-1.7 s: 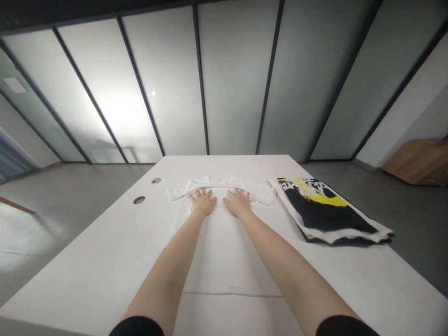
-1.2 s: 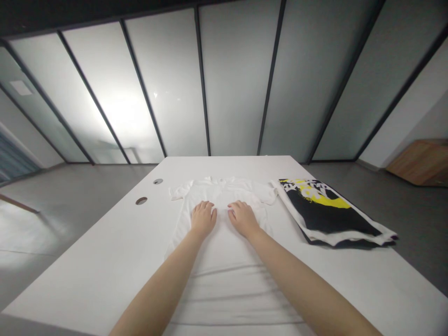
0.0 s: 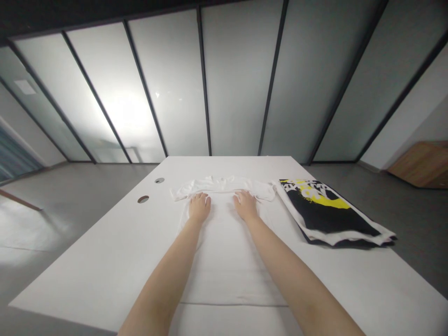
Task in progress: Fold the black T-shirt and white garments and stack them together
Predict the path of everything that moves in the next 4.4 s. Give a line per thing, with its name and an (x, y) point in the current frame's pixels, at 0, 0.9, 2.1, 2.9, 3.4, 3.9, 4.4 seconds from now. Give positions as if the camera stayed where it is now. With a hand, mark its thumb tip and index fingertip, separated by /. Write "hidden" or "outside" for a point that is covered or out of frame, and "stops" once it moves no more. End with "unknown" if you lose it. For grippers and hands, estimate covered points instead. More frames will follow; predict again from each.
white T-shirt: (224, 229) (224, 246) (225, 247) (225, 248) (225, 247) stops
left hand: (208, 198)/(208, 196) (206, 219)/(198, 209) (221, 222)/(216, 212) (220, 222)/(217, 214) stops
right hand: (235, 197)/(235, 194) (255, 199)/(257, 194) (236, 199)/(243, 190) (238, 203)/(239, 196) (238, 203)/(241, 198) (241, 195)/(240, 188) (237, 187)/(236, 186)

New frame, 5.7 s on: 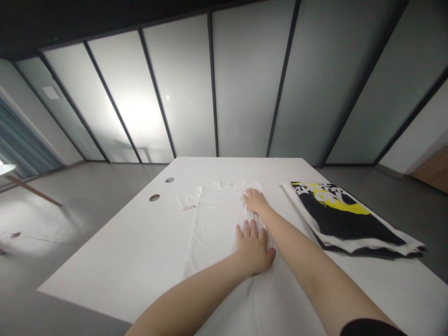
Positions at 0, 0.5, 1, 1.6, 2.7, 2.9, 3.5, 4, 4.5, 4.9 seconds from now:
white T-shirt: (227, 243) (232, 241) (233, 234) (233, 241) (233, 245) (233, 246) (234, 245) stops
left hand: (275, 251)/(264, 232) (220, 212)/(211, 204) (220, 205)/(213, 198) (220, 209)/(219, 204) (203, 198)/(202, 196) (191, 198)/(185, 197) (188, 193)/(186, 192) (197, 196)/(194, 185) (202, 196)/(202, 189) (216, 195)/(210, 196)
right hand: (244, 196)/(245, 194) (251, 195)/(248, 195) (247, 203)/(252, 195) (253, 206)/(250, 202) (251, 213)/(248, 209) (254, 206)/(251, 203) (300, 199)/(288, 195) (291, 198)/(284, 196) (283, 197)/(279, 197) (274, 198)/(274, 197)

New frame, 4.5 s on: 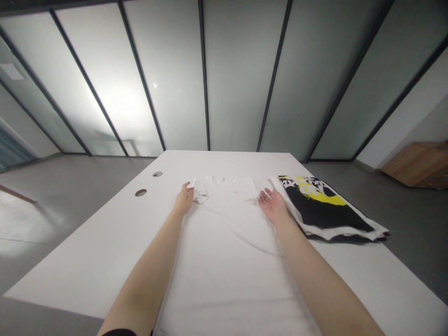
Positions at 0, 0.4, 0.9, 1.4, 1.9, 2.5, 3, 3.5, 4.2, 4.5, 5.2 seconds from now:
white T-shirt: (225, 238) (224, 235) (225, 234) (224, 234) (224, 234) (224, 234) (224, 227) (226, 216) (225, 215) (224, 216) (223, 201)
left hand: (191, 191)/(191, 184) (205, 189)/(199, 191) (207, 179)/(206, 176) (208, 184)/(203, 177) (216, 200)/(210, 192) (216, 214)/(206, 199) (218, 208)/(209, 197) (210, 193)/(210, 189) (215, 198)/(211, 197) (216, 211)/(208, 205) (211, 197)/(207, 189)
right hand: (271, 190)/(267, 190) (262, 191)/(262, 190) (261, 190)/(261, 190) (257, 191)/(258, 192) (241, 204)/(240, 196) (233, 212)/(239, 198) (234, 205)/(242, 195) (246, 188)/(244, 187) (237, 209)/(236, 202) (234, 226)/(234, 210) (228, 202)/(231, 193)

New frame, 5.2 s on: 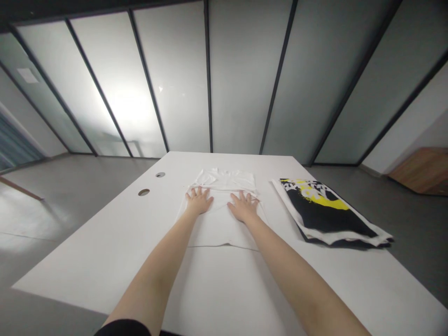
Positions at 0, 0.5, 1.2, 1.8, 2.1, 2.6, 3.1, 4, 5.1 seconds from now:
white T-shirt: (224, 203) (224, 208) (225, 218) (224, 219) (225, 224) (226, 225) (225, 225) (221, 222) (225, 221)
left hand: (212, 198)/(208, 190) (206, 204)/(205, 202) (230, 256)/(228, 235) (261, 277)/(267, 252) (280, 284)/(275, 259) (270, 198)/(267, 195) (261, 199)/(260, 195) (242, 184)/(240, 183) unknown
right hand: (229, 203)/(232, 195) (236, 211)/(241, 205) (257, 245)/(258, 225) (271, 230)/(272, 228) (274, 233)/(275, 232) (271, 233)/(275, 231) (262, 244)/(258, 230) (256, 282)/(233, 254) (258, 320)/(231, 287)

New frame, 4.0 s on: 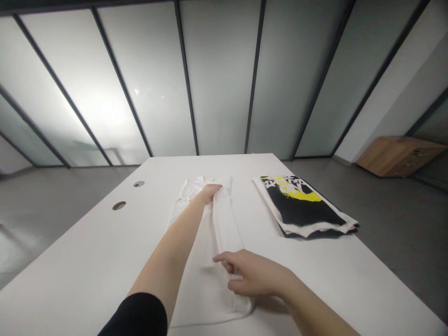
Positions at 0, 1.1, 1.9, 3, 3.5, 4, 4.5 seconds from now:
white T-shirt: (202, 230) (204, 229) (198, 222) (198, 215) stops
right hand: (237, 289)/(214, 263) (237, 333)/(211, 300) (217, 303)/(205, 288) (237, 270)/(232, 272) (224, 259)/(214, 254) (220, 275)/(213, 247) (218, 297)/(204, 278)

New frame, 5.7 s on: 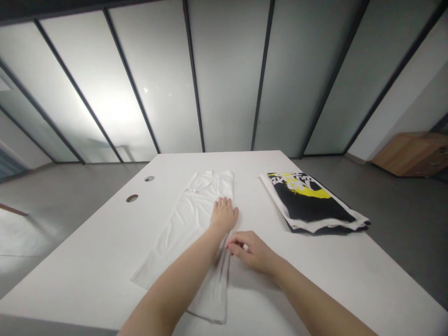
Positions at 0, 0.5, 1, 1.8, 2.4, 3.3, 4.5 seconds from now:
white T-shirt: (196, 229) (193, 241) (190, 240) (191, 240) (191, 239) (200, 219) (209, 198)
left hand: (236, 209)/(231, 202) (228, 250)/(234, 237) (229, 252)/(233, 245) (238, 252)/(237, 230) (241, 252)/(240, 230) (229, 181)/(227, 176) (193, 211)/(196, 207)
right hand: (230, 248)/(226, 253) (229, 224)/(220, 214) (234, 201)/(242, 192) (253, 189)/(245, 188) (246, 194)/(245, 190) (237, 197)/(232, 197) (218, 192)/(219, 185)

